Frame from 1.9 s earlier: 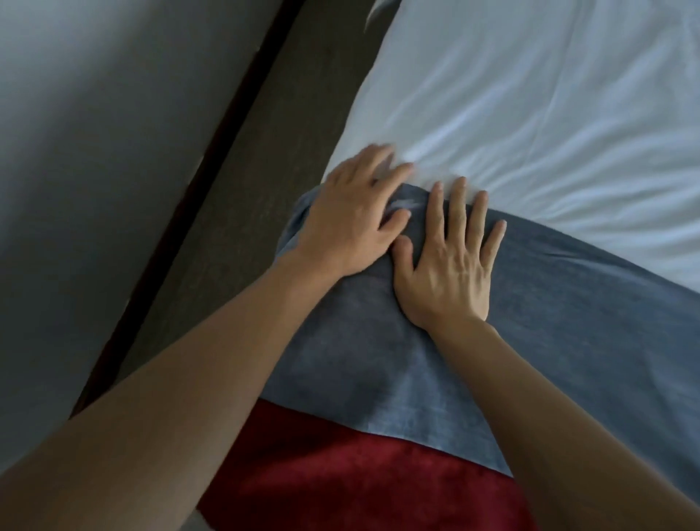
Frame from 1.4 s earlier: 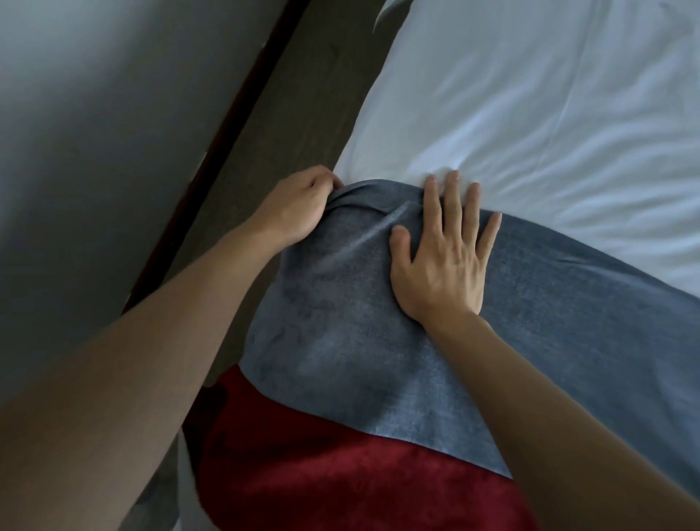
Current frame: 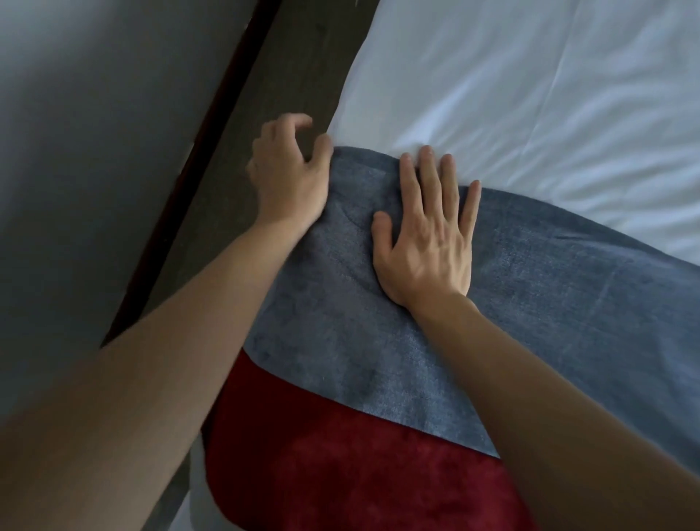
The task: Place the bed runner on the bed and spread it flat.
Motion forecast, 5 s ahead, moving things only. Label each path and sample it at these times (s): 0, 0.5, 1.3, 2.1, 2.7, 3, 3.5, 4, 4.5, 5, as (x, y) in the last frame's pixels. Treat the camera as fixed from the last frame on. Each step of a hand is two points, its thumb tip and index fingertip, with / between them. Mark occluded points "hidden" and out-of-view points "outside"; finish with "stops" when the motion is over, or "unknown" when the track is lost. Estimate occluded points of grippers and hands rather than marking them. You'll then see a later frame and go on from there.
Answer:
blue-grey bed runner with red stripe: (536, 317) (542, 318) (530, 321) (594, 360) (609, 361) (588, 361) (582, 376) (596, 379) (668, 416) outside
left hand: (323, 136)/(316, 130) (307, 159)/(316, 159) (370, 249)/(361, 194) (420, 421)/(415, 361) outside/(569, 473) outside outside outside outside outside
right hand: (381, 209)/(414, 152) (379, 209)/(411, 154) (386, 234)/(428, 181) (510, 434)/(539, 378) outside outside outside outside outside outside

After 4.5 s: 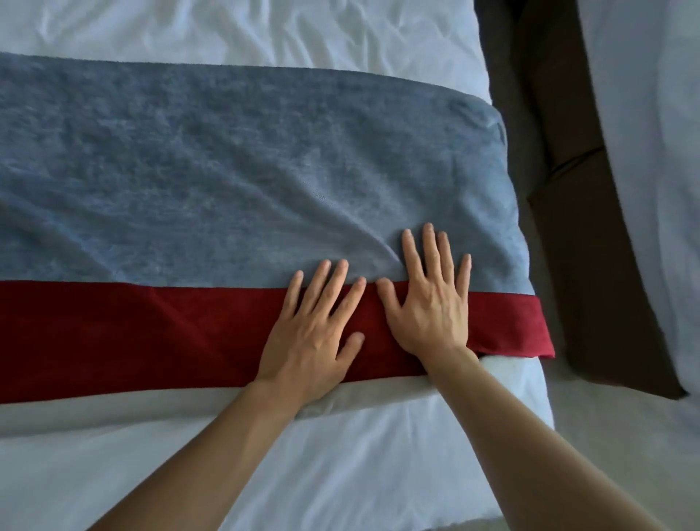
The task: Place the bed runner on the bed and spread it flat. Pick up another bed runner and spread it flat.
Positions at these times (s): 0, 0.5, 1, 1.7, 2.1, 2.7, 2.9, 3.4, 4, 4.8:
blue-grey bed runner with red stripe: (164, 219) (239, 231) (253, 231) (237, 227) (209, 220) (129, 224) (80, 228) stops
left hand: (355, 331)/(355, 277) (474, 275)/(467, 227) (478, 268)/(475, 224) (444, 308)/(448, 258) (452, 278)/(447, 230) (392, 309)/(379, 252) (394, 292)/(382, 223) unknown
right hand: (382, 278)/(411, 233) (485, 263)/(510, 225) (504, 259)/(516, 226) (494, 273)/(510, 238) (469, 266)/(476, 219) (448, 287)/(464, 241) (429, 277)/(441, 214) unknown

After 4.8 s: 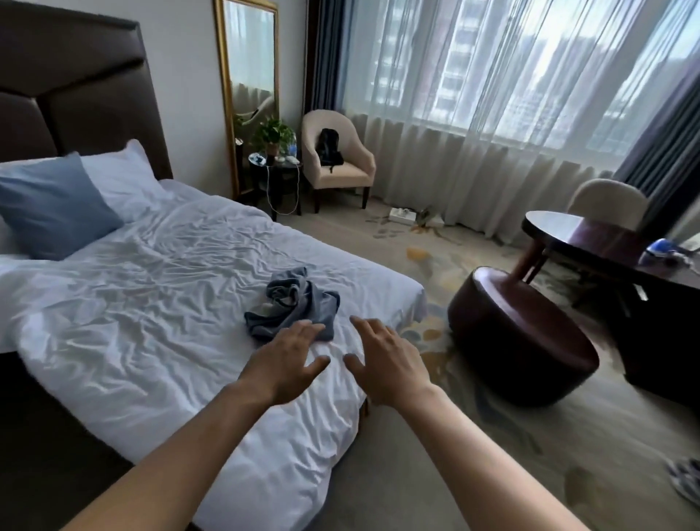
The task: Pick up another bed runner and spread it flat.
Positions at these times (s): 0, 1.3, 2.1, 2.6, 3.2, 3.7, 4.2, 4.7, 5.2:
left hand: (329, 351)/(324, 320) (308, 249)/(295, 244) (282, 300)/(273, 291) (276, 301)/(274, 302) (255, 324)/(247, 321) (245, 327)/(237, 320) (245, 315)/(245, 315) (254, 314)/(251, 320) (237, 325)/(235, 330)
right hand: (345, 350)/(352, 312) (316, 244)/(306, 234) (287, 289)/(277, 287) (281, 300)/(282, 300) (262, 308)/(262, 312) (254, 309)/(254, 315) (242, 310)/(242, 309) (260, 294)/(257, 299) (242, 323)/(238, 326)

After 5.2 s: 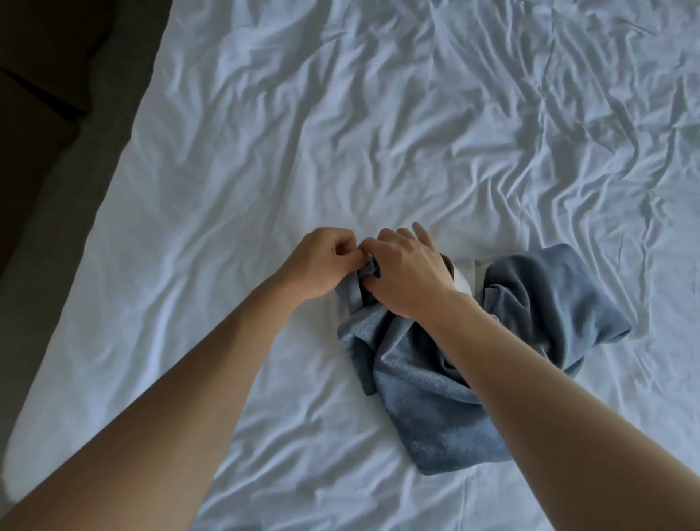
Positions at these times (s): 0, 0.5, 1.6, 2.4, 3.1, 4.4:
blue-grey bed runner with red stripe: (459, 356) (452, 336) (406, 305) (405, 303) (400, 302) (394, 296)
left hand: (364, 254)/(343, 261) (329, 237)/(320, 244) (310, 228)/(304, 243) (360, 278)/(350, 287) (312, 253)/(304, 267) (193, 217)/(192, 230)
right hand: (371, 266)/(366, 257) (346, 233)/(348, 236) (316, 198)/(319, 205) (317, 200)/(328, 206) (337, 235)/(321, 177) (346, 232)/(341, 165)

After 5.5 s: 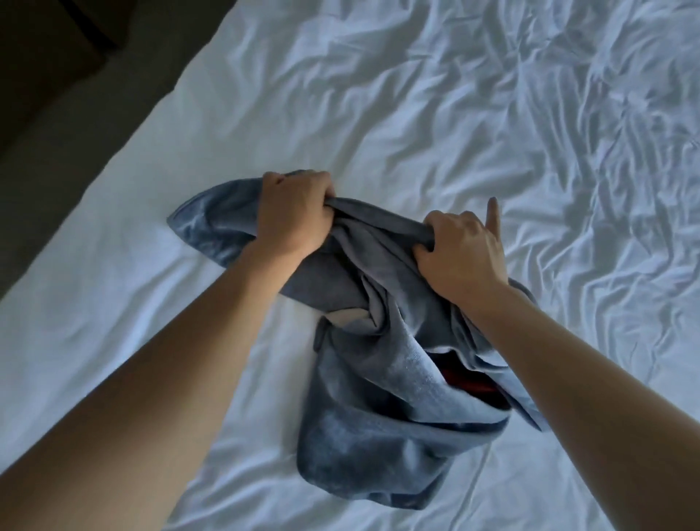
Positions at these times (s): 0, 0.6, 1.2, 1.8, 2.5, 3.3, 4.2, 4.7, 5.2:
blue-grey bed runner with red stripe: (394, 339) (395, 334) (394, 329) (393, 326) (400, 316) (406, 305) (384, 291) (392, 291) (373, 292)
left hand: (323, 200)/(330, 198) (355, 182)/(350, 186) (272, 182)/(281, 172) (279, 206)/(236, 183) (274, 219)/(266, 202) (348, 251)/(324, 268) (299, 233)/(294, 244) (239, 237)/(232, 238) (171, 242)/(166, 244)
right hand: (425, 240)/(432, 240) (434, 235)/(429, 232) (436, 228)/(461, 230) (448, 209)/(445, 173) (402, 213)/(393, 167) (380, 196)/(380, 195) (304, 183)/(327, 195) (269, 251)/(278, 239) (237, 237)/(240, 227)

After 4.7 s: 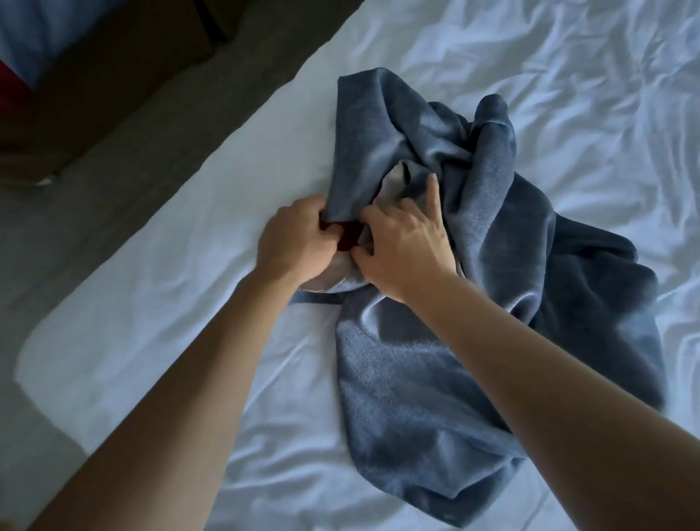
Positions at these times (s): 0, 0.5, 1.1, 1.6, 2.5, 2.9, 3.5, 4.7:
blue-grey bed runner with red stripe: (481, 301) (465, 299) (378, 220) (350, 204) (339, 197) (356, 211) (351, 187) (402, 224)
left hand: (335, 224)/(329, 224) (275, 219)/(270, 220) (201, 157)/(201, 161) (190, 156)/(191, 173) (257, 64)/(267, 56) (289, 107)/(280, 118) (278, 72)/(267, 95) (310, 118)/(303, 118)
right hand: (362, 242)/(371, 232) (339, 223)/(341, 214) (258, 139)/(261, 146) (246, 108)/(257, 90) (284, 85)/(296, 94) (319, 92)/(316, 76) (298, 63)/(301, 55) (340, 144)/(355, 133)

